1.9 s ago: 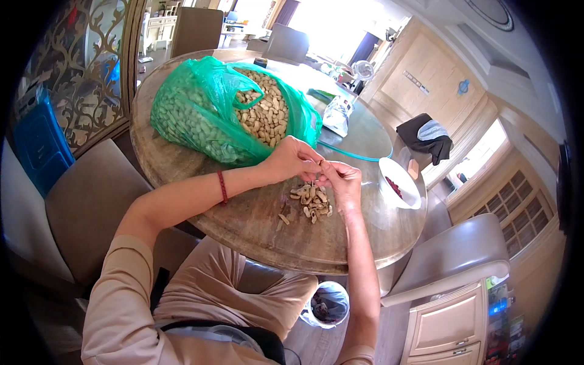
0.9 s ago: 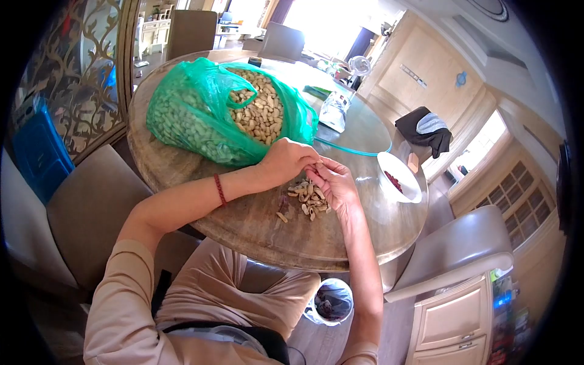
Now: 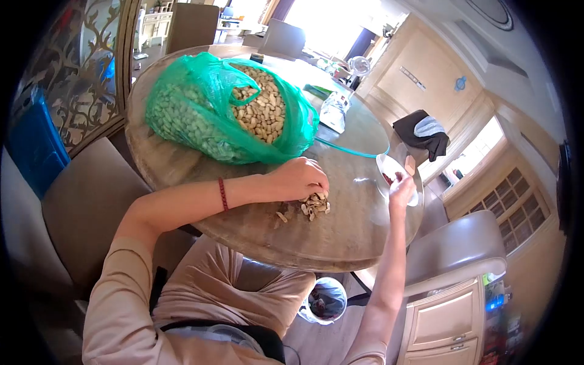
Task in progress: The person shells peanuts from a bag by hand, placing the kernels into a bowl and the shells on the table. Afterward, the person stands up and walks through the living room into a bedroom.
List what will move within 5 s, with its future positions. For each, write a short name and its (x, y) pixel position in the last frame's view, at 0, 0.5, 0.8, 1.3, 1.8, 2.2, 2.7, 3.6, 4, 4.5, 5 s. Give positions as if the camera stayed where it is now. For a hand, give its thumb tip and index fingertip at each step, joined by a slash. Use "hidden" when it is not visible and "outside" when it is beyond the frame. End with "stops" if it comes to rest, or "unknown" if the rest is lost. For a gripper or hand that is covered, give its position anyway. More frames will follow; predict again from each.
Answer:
peanut in its shell: hidden hidden hidden hidden (317, 141) (325, 154) (321, 156) (317, 155) (318, 156) (319, 158) (319, 163)
left hand: (322, 192)/(324, 189) (278, 108)/(278, 105) (277, 124)/(278, 124) (278, 121)/(279, 122) (317, 136)/(321, 132) (321, 160)/(327, 148) (323, 162)/(327, 155) (317, 159)/(320, 154) (316, 153)/(320, 148) (314, 157)/(321, 152) (316, 160)/(324, 154)
right hand: (399, 177)/(398, 174) (374, 173)/(374, 168) (352, 155)/(352, 151) (336, 151)/(334, 148) (328, 151)/(329, 144) (326, 156)/(325, 151) (325, 155)/(323, 161) (321, 153)/(315, 155) (325, 154)/(316, 151) (323, 158)/(316, 151) (322, 164)/(316, 152)

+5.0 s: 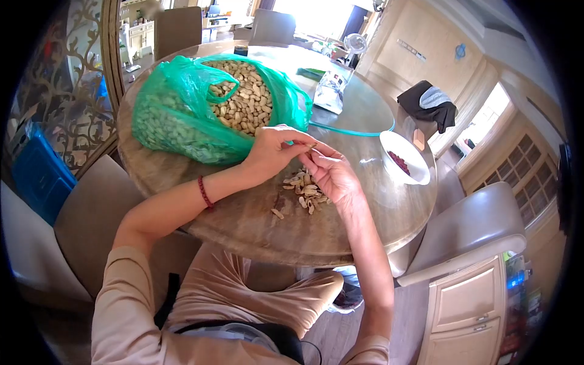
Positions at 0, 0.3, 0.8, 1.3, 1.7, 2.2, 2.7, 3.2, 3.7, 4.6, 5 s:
left hand: (306, 148)/(313, 140) (306, 156)/(311, 149) (298, 209)/(330, 173) (300, 206)/(325, 166) (302, 203)/(317, 157) (404, 249)/(412, 217) (385, 252)/(398, 218) (375, 256)/(383, 225) (358, 247)/(358, 222) (444, 262)/(438, 262) (450, 233)/(446, 237)
right hand: (314, 151)/(307, 139) (322, 169)/(314, 150) (411, 145)/(411, 138) (423, 196)/(424, 192) (410, 212)/(411, 204) (418, 213)/(420, 208) (435, 357)/(426, 363) outside (491, 311)/(488, 313) (489, 220)/(487, 222) (480, 224)/(481, 227)

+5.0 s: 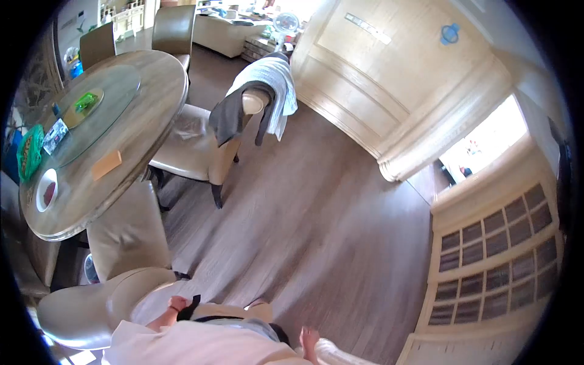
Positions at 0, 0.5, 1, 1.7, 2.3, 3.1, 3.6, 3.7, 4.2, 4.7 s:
left hand: (187, 302)/(185, 303) (243, 278)/(244, 283) (284, 162)/(284, 165) (277, 130)/(278, 133) (233, 52)/(235, 54) (199, 46)/(200, 46) (190, 38)/(191, 38) (192, 41)/(192, 42) (174, 31)/(175, 29) (171, 20)/(171, 21)
right hand: (300, 328)/(304, 333) (360, 249)/(359, 253) (356, 171)/(355, 175) (319, 86)/(320, 89) (286, 66)/(287, 67) (240, 36)/(241, 37) (221, 25)/(223, 26) (215, 20)/(217, 21) (203, 14)/(204, 14) (194, 12)/(195, 12)

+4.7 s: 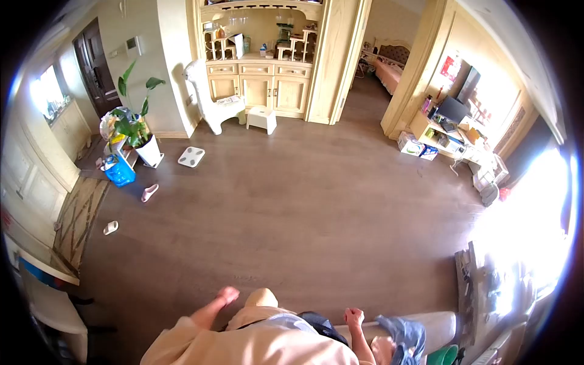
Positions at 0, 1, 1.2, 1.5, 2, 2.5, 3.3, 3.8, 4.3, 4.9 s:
left hand: (238, 294)/(234, 300) (318, 129)/(320, 129) (314, 155)/(314, 156) (324, 137)/(322, 137) (356, 91)/(356, 93) (352, 95)/(351, 95) (361, 77)/(361, 77) (361, 68)/(361, 68) (368, 65)/(367, 65) (366, 57)/(365, 58)
right hand: (347, 310)/(345, 316) (388, 191)/(388, 194) (394, 161)/(393, 164) (390, 138)/(390, 141) (393, 111)/(393, 113) (382, 85)/(384, 87) (392, 81)/(393, 81) (391, 75)/(391, 75) (390, 66)/(391, 67) (381, 54)/(381, 54)

